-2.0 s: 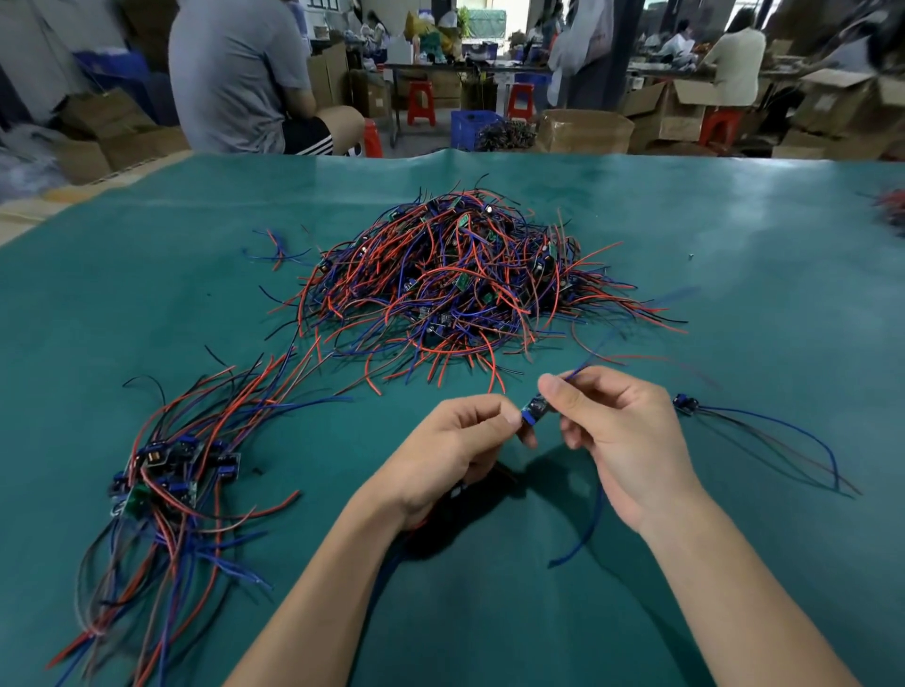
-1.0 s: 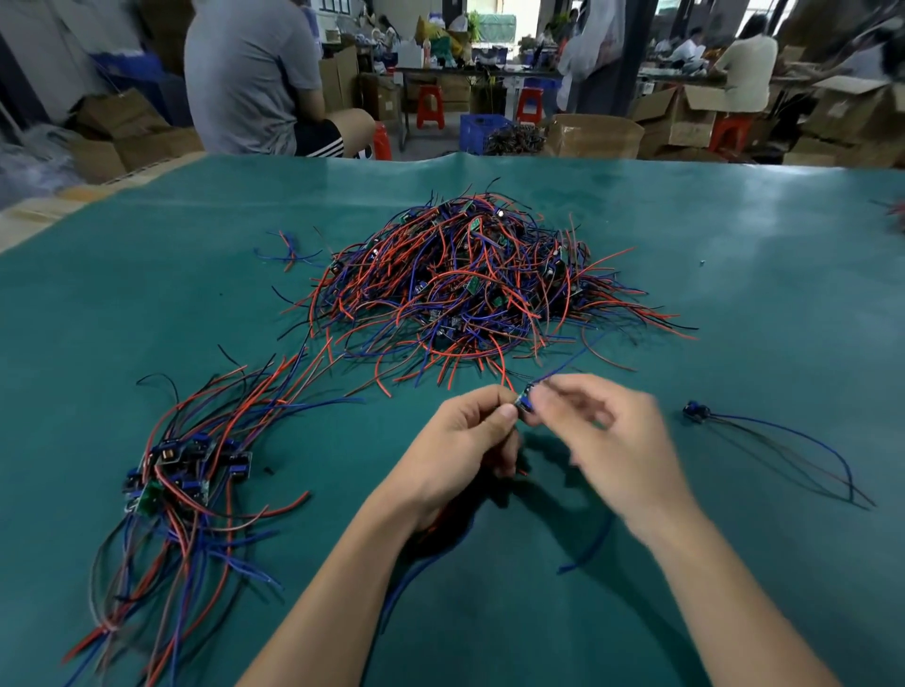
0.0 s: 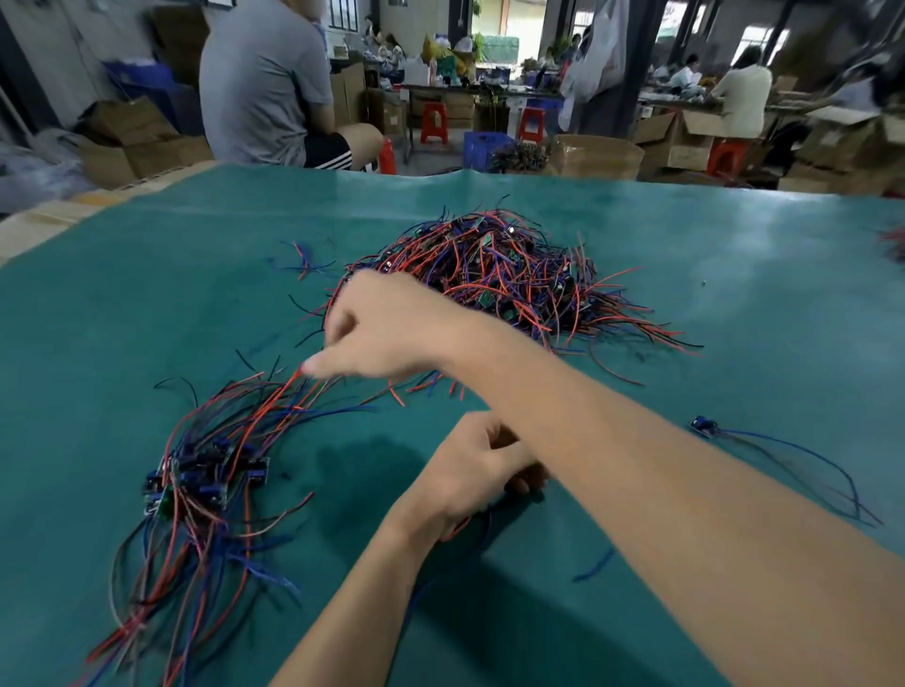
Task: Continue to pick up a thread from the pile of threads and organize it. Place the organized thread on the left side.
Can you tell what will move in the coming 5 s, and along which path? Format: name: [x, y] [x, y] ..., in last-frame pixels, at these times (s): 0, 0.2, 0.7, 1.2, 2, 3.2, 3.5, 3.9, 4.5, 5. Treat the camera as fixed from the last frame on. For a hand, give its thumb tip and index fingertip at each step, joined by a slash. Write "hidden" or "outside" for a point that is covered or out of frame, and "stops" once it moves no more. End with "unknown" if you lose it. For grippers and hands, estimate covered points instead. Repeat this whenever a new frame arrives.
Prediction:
small circuit board with black and blue wires: hidden hidden hidden hidden [552, 410] [558, 415] [566, 411] [783, 355] [770, 427] [770, 427]
left hand: [547, 453]/[552, 453] [550, 445]/[555, 450] [545, 446]/[552, 452] [567, 449]/[563, 445] [542, 422]/[542, 416] [561, 430]/[573, 430] [566, 437]/[576, 455] [561, 434]/[572, 441] [551, 436]/[565, 430] [495, 363]/[522, 368]
right hand: [310, 361]/[351, 362] [488, 296]/[471, 283] [521, 295]/[519, 289] [637, 326]/[634, 327] [557, 420]/[572, 454] [749, 371]/[760, 375] [553, 415]/[546, 430] [772, 333]/[779, 382] [530, 341]/[516, 322] [575, 427]/[558, 431]

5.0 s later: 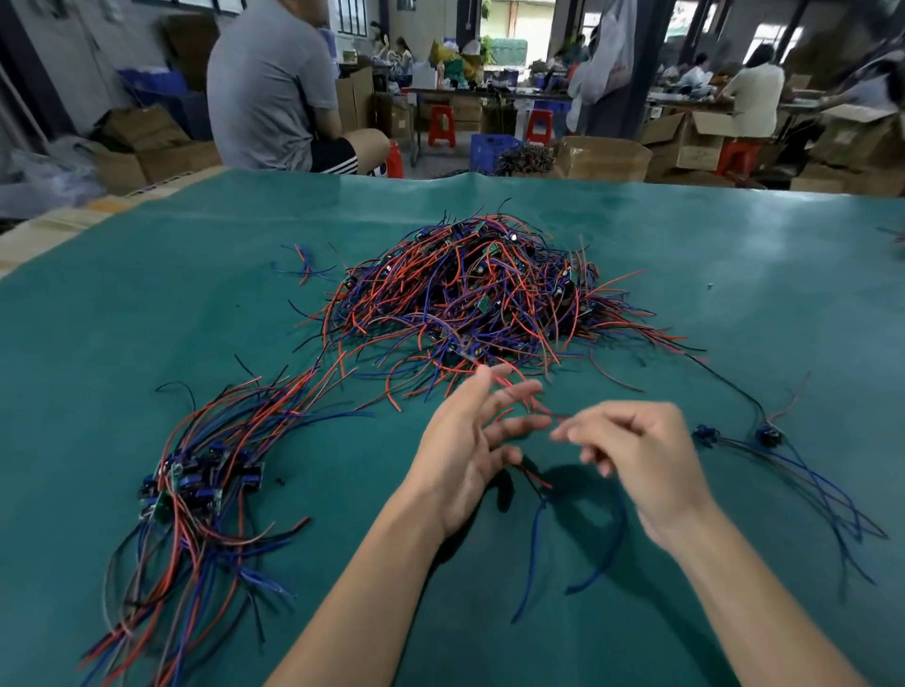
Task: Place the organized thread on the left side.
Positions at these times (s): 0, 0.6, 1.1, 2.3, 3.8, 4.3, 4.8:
small circuit board with red and blue wires: [474, 361] [536, 388] [557, 417] [554, 410] [186, 484] hidden hidden
left hand: [490, 368]/[518, 373] [540, 417]/[575, 434] [555, 433]/[564, 450] [550, 420]/[557, 434] [540, 447]/[558, 447] [537, 442]/[552, 430] [535, 438]/[548, 426]
right hand: [569, 434]/[551, 438] [582, 382]/[569, 412] [577, 397]/[555, 409] [692, 377]/[690, 390] [326, 361]/[354, 379] [514, 343]/[517, 348] [568, 326]/[560, 333]

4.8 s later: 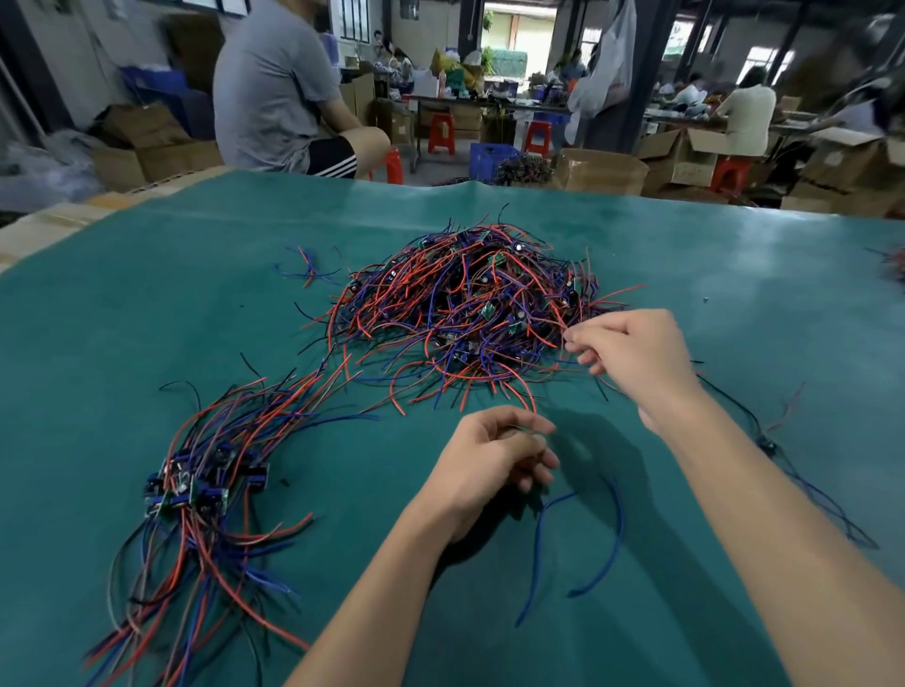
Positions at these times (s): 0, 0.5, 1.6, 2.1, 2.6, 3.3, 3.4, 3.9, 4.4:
small green circuit board with red and black wires: hidden [531, 390] [546, 426] [558, 430] [559, 428] [568, 433] [566, 433] [548, 427] [653, 387]
small circuit board with red, black and blue wires: hidden [514, 393] [549, 420] hidden hidden [559, 423] stops
left hand: [538, 445]/[550, 433] [518, 407]/[537, 420] [530, 448]/[529, 466] [553, 431]/[538, 443] [565, 447]/[560, 448] [562, 450]/[560, 464] [562, 450]/[563, 463] [553, 426]/[556, 448] [563, 455]/[570, 472]
right hand: [571, 336]/[564, 343] [535, 475]/[523, 499] [565, 422]/[561, 418] [560, 425]/[564, 420] [574, 415]/[581, 414] [613, 393]/[614, 407] [656, 384]/[657, 397] [550, 408]/[547, 418] [657, 374]/[659, 385]

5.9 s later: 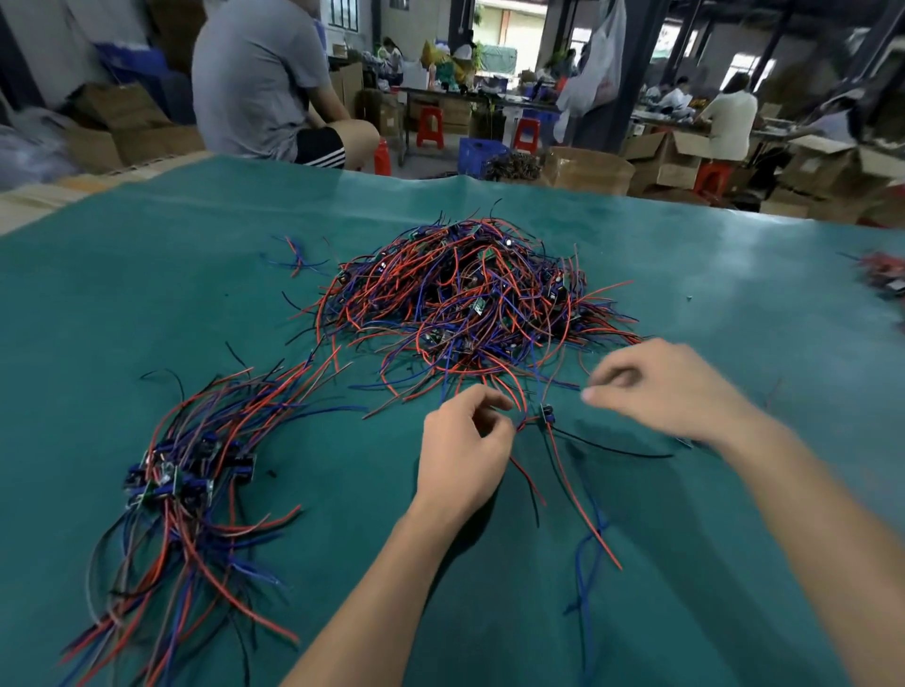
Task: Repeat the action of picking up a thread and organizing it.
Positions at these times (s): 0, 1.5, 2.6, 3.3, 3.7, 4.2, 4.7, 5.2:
small circuit board with red, black and blue wires: [546, 416] [546, 421] [529, 404] [794, 354] [297, 341] [147, 502] stops
left hand: [500, 422]/[513, 412] [532, 422]/[550, 439] [517, 419]/[537, 425] [536, 445]/[555, 459] unknown
right hand: [577, 398]/[594, 397] [548, 401]/[538, 408] [566, 377]/[560, 399] [803, 338]/[806, 349] [303, 294]/[325, 351] [460, 338]/[458, 316] [523, 302]/[520, 318] [585, 399]/[591, 386]

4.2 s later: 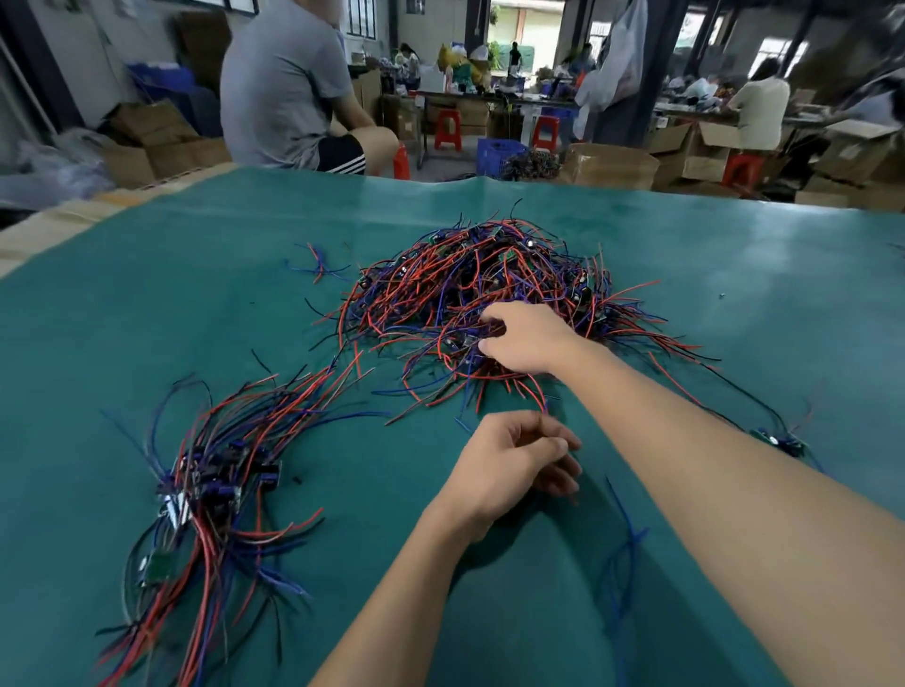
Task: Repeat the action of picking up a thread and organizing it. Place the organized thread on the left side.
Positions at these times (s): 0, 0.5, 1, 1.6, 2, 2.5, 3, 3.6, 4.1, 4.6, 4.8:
small circuit board with red, black and blue wires: hidden hidden [568, 386] [541, 386] [552, 397] [542, 395] [534, 422] [559, 427] [579, 413] [577, 407] [587, 418]
left hand: [555, 448]/[574, 450] [553, 446]/[573, 448] [527, 420]/[538, 409] [543, 402]/[547, 422] [552, 420]/[552, 424] [546, 416]/[542, 424] [540, 410]/[554, 413] [572, 450]/[556, 431] [582, 431]/[603, 439] [581, 432]/[594, 449] [588, 439]/[595, 460]
right hand: [483, 342]/[480, 320] [548, 304]/[544, 321] [615, 405]/[621, 391] [541, 466]/[536, 448] [538, 490]/[536, 479] [555, 461]/[557, 458] [615, 397]/[607, 381] [560, 416]/[562, 416] [594, 400]/[583, 398] [591, 392]/[599, 401] [641, 376]/[652, 385]

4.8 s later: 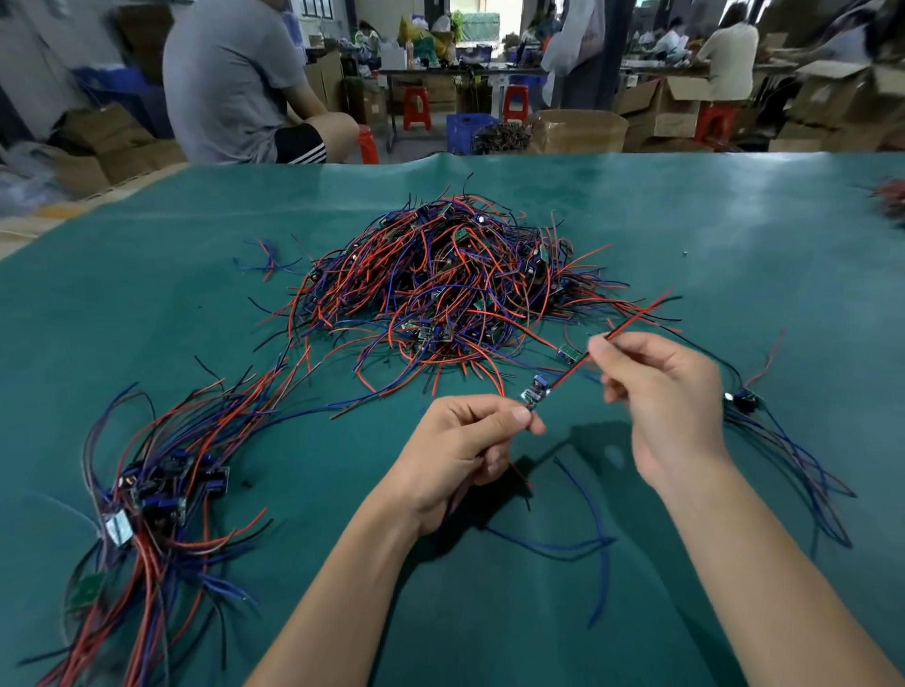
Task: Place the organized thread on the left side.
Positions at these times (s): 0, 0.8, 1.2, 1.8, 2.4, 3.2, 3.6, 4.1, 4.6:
small circuit board with red, black and blue wires: [536, 391] [540, 382] [753, 337] [231, 363] [135, 498] hidden hidden hidden hidden
small green circuit board with red and blue wires: [568, 356] [568, 356] [568, 356] [568, 356] [552, 361] [525, 370] [514, 395] [538, 416] [506, 386]
left hand: [533, 413]/[541, 433] [527, 413]/[539, 433] [525, 440]/[540, 457] [508, 428]/[523, 428] [510, 423]/[527, 419] [502, 383]/[521, 400] [515, 417]/[514, 419] [529, 436]/[531, 459] [508, 406]/[512, 418]
right hand: [588, 343]/[595, 351] [534, 364]/[537, 385] [757, 317]/[756, 331] [199, 317]/[237, 374] [492, 329]/[479, 328] [535, 373]/[513, 358] [520, 380]/[512, 379] [602, 339]/[605, 345] [562, 350]/[556, 381]

